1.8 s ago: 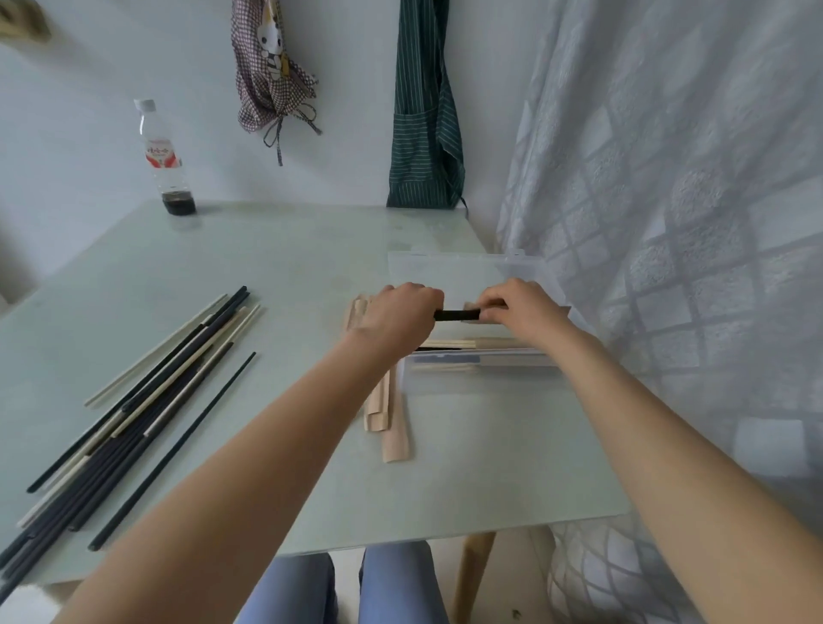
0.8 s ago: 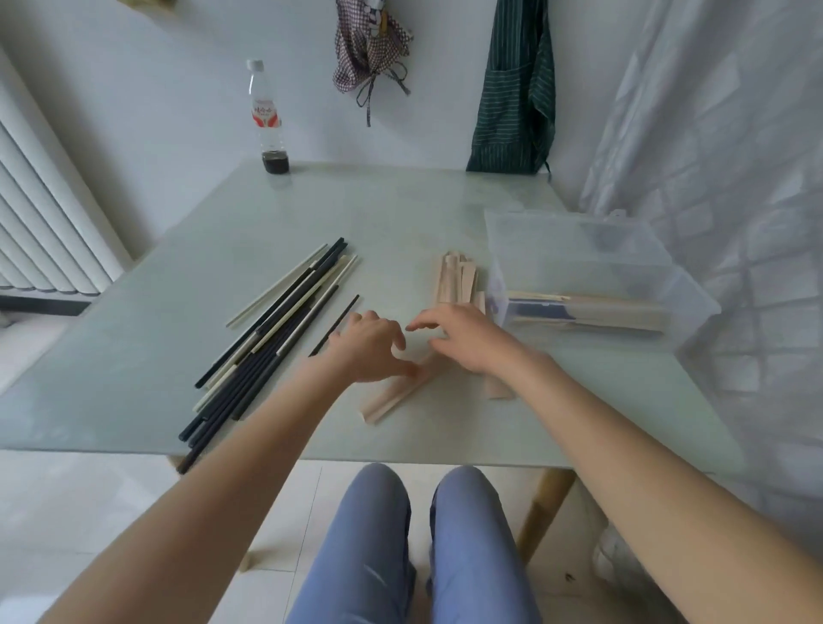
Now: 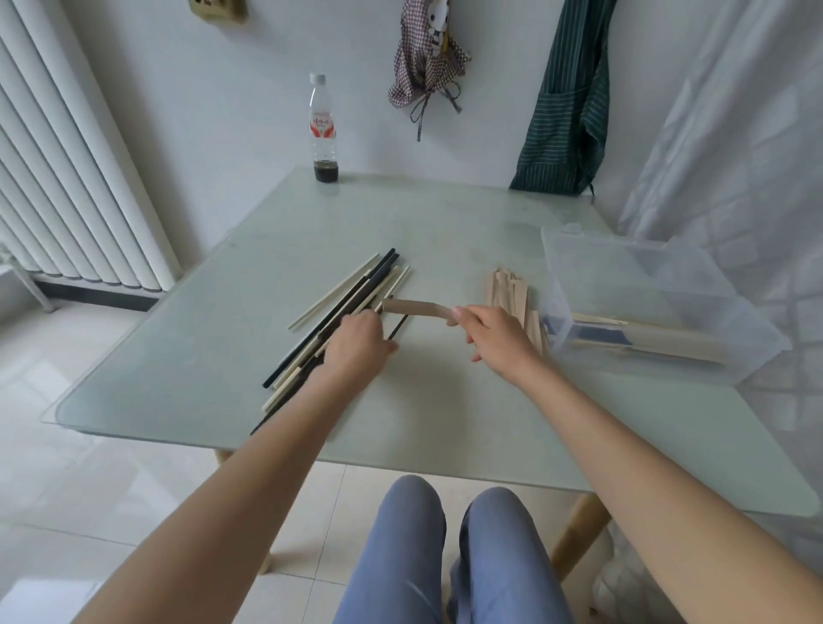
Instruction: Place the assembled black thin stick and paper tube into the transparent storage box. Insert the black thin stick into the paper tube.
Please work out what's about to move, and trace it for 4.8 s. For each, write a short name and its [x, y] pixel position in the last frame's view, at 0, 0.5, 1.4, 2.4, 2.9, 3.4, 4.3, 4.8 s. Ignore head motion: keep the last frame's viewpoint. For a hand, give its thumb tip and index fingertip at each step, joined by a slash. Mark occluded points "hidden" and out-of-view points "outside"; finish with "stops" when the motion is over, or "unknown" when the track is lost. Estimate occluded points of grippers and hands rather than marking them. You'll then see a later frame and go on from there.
brown paper sleeve: [437, 311] [490, 286] [518, 264] [525, 263] [529, 256] [520, 270] [527, 268] [533, 282]
black chopstick: [375, 354] [381, 328] [379, 335] [392, 343] [392, 340] [394, 342] [415, 339] [438, 322]
left hand: [390, 342]/[374, 342] [384, 329]/[405, 311] [420, 307]/[431, 312] [435, 310]/[454, 329] [432, 308]/[456, 325] [440, 310]/[456, 325] [451, 318]/[439, 311] [429, 322]/[425, 323]
right hand: [453, 308]/[449, 327] [481, 298]/[481, 306] [494, 284]/[487, 285] [497, 283]/[491, 284] [497, 280]/[489, 277] [497, 284]/[494, 284] [490, 293]/[494, 294] [496, 297]/[500, 297]

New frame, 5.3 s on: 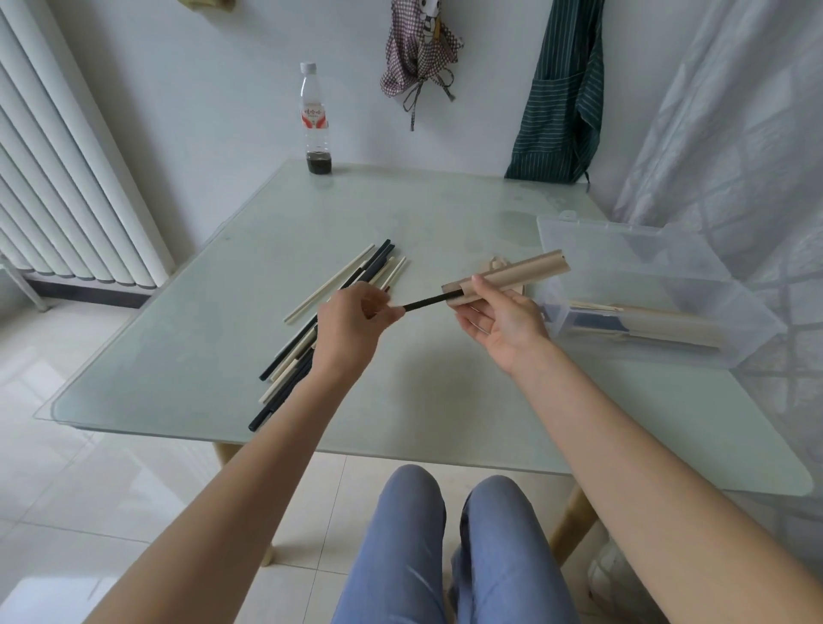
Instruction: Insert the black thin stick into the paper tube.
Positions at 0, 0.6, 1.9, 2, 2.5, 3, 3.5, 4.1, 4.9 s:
brown paper sleeve: [505, 278] [523, 287] [539, 283] [531, 286] [537, 278] [559, 275] [666, 258] [689, 309] [665, 314]
black chopstick: [460, 293] [474, 287] [495, 288] [488, 292] [492, 284] [512, 276] [617, 259] [648, 295] [628, 310]
black chopstick: hidden [355, 351] [402, 308] [401, 308] [451, 296] [492, 281] [616, 263] [648, 297] [628, 313]
left hand: [396, 309]/[389, 308] [350, 346]/[357, 346] [433, 305]/[432, 300] [437, 305]/[437, 302] [447, 301]/[447, 300] [447, 300]/[454, 291] [560, 259]/[553, 256] [609, 275]/[607, 268] [462, 306]/[463, 324]
right hand: [469, 277]/[469, 282] [478, 281]/[482, 280] [501, 280]/[495, 283] [494, 284]/[488, 288] [499, 275]/[489, 278] [517, 266]/[511, 271] [607, 254]/[600, 261] [633, 290]/[633, 303] [489, 290]/[487, 283]

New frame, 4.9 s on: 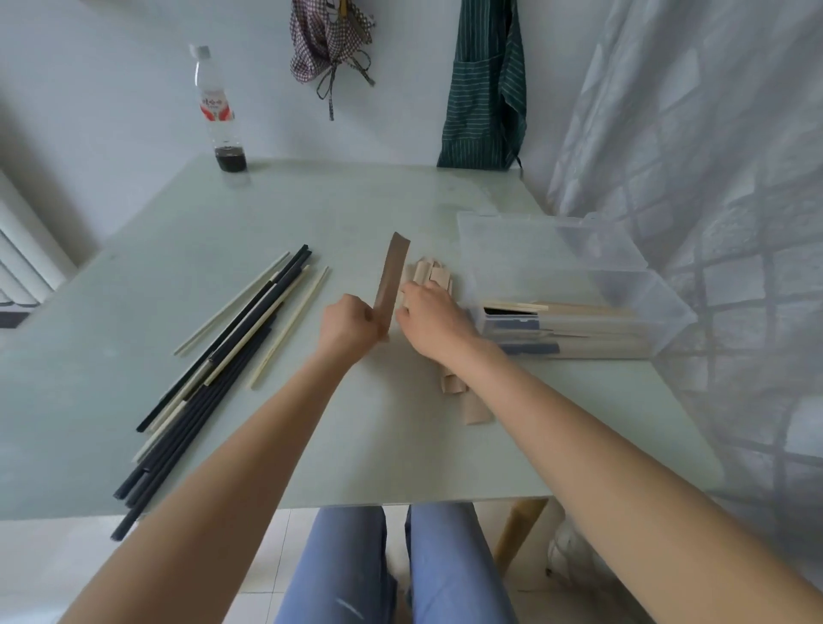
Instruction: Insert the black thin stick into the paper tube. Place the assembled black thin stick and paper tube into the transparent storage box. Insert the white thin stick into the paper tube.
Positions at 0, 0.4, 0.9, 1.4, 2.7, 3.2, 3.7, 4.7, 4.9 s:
brown paper sleeve: [390, 286] [368, 287] [385, 290] [425, 277] [430, 269] [410, 271] [372, 271] [401, 285] [406, 293]
white chopstick: [292, 324] [292, 324] [305, 327] [324, 319] [315, 316] [343, 297] [342, 290] [371, 308] [376, 309]
left hand: [379, 319]/[381, 338] [326, 334]/[308, 327] [293, 319]/[286, 326] [321, 302]/[327, 308] [319, 310]/[319, 308] [322, 291]/[323, 305] [277, 294]/[283, 310] [252, 309]/[261, 333] [284, 301]/[294, 322]
right hand: [403, 300]/[405, 291] [351, 307]/[356, 313] [365, 304]/[366, 307] [401, 285]/[399, 284] [403, 274]/[398, 274] [385, 275]/[383, 278] [343, 278]/[340, 282] [372, 296]/[369, 297] [377, 301]/[374, 302]

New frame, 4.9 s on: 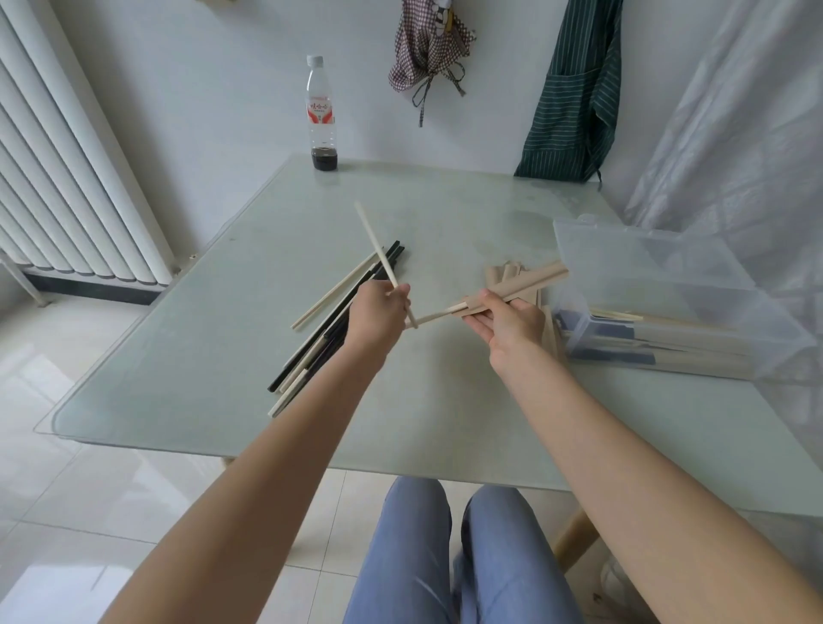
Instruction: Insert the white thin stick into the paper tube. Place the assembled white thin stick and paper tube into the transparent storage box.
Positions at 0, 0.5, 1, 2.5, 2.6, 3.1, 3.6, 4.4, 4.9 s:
brown paper sleeve: [511, 289] [526, 290] [524, 290] [570, 283] [577, 280] [612, 260] [685, 321] stops
white chopstick: [468, 305] [478, 294] [480, 287] [520, 270] [528, 271] [576, 256] [650, 300] [646, 317] [646, 317]
white chopstick: [388, 268] [367, 264] [380, 280] [504, 272] [516, 274] [572, 261] [647, 302] [646, 319] [646, 319]
left hand: [398, 287]/[410, 306] [437, 283]/[437, 282] [457, 279]/[453, 284] [416, 249]/[423, 250] [423, 258]/[428, 254] [494, 253]/[499, 258] [610, 266]/[607, 270] [476, 309]/[491, 291] [486, 299]/[498, 303]
right hand: [479, 295]/[479, 295] [487, 287]/[490, 284] [488, 285]/[493, 283] [528, 271]/[530, 275] [533, 269]/[535, 272] [604, 262]/[593, 286] [652, 301]/[648, 293] [530, 298]/[514, 282] [496, 300]/[507, 274]

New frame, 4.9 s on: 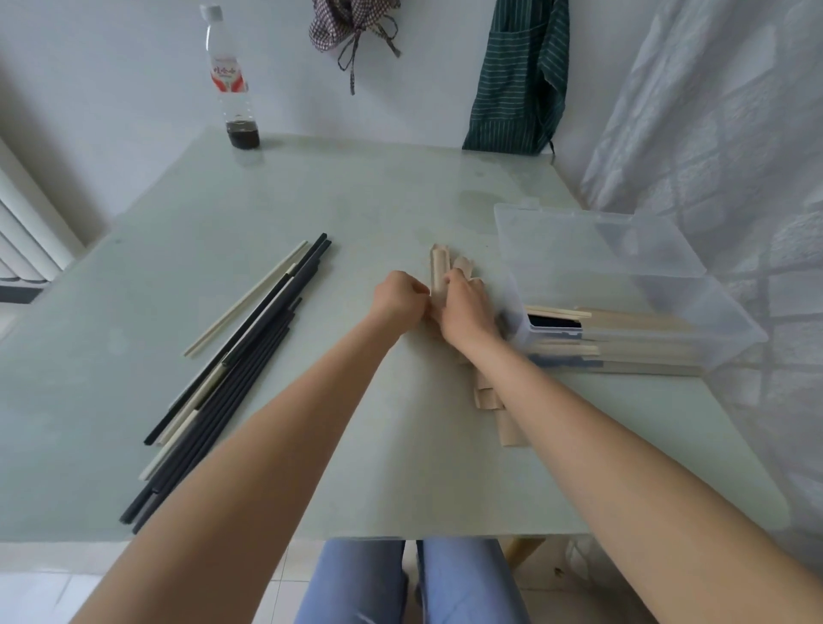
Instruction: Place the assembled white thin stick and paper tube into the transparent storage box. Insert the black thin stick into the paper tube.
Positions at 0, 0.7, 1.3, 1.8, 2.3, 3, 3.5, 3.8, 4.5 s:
brown paper sleeve: [438, 283] [386, 281] [330, 309] [321, 323] [336, 326] [446, 353] [432, 343] [438, 331] [418, 315]
black chopstick: hidden hidden hidden hidden [246, 325] [281, 308] [315, 302] [324, 310] [376, 312]
left hand: [421, 303]/[433, 307] [364, 282]/[346, 274] [291, 299]/[285, 301] [245, 340]/[228, 342] [240, 313]/[253, 301] [324, 290]/[344, 286] [358, 302]/[372, 298] [373, 306]/[355, 295] [355, 294]/[334, 280]
right hand: [432, 303]/[445, 271] [449, 293]/[421, 286] [325, 308]/[308, 307] [298, 303]/[315, 331] [311, 321]/[332, 337] [412, 302]/[396, 319] [412, 310]/[408, 338] [401, 321]/[403, 336] [382, 314]/[383, 328]

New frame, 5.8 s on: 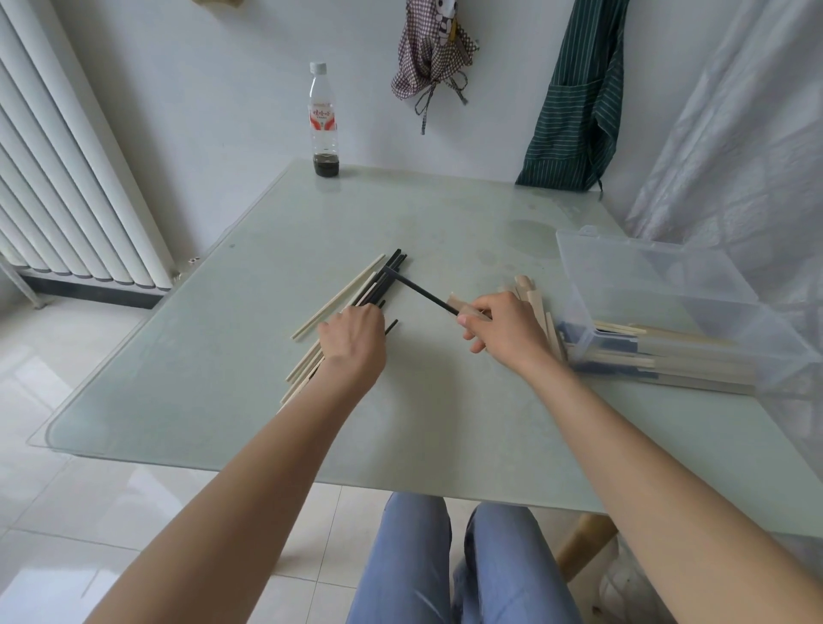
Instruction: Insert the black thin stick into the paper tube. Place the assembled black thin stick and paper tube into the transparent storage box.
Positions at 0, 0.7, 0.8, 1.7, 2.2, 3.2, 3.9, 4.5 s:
brown paper sleeve: [495, 328] [506, 335] [504, 338] [505, 321] [517, 307] [632, 284] [687, 339] [687, 339]
black chopstick: [463, 315] [474, 312] [470, 318] [471, 314] [481, 300] [595, 281] [660, 335] [660, 335]
black chopstick: [345, 376] [349, 322] [350, 310] [391, 307] [432, 294] [595, 285] [660, 338] [660, 338]
left hand: [355, 341]/[366, 341] [428, 296]/[425, 295] [434, 299]/[432, 296] [447, 310]/[447, 307] [459, 289]/[458, 292] [534, 273]/[542, 279] [576, 273]/[590, 267] [489, 323]/[499, 317]
right hand: [463, 313]/[462, 326] [470, 303]/[471, 318] [471, 315]/[469, 321] [480, 319]/[475, 326] [479, 304]/[472, 310] [595, 278]/[580, 274] [647, 294]/[627, 286] [535, 333]/[528, 311]

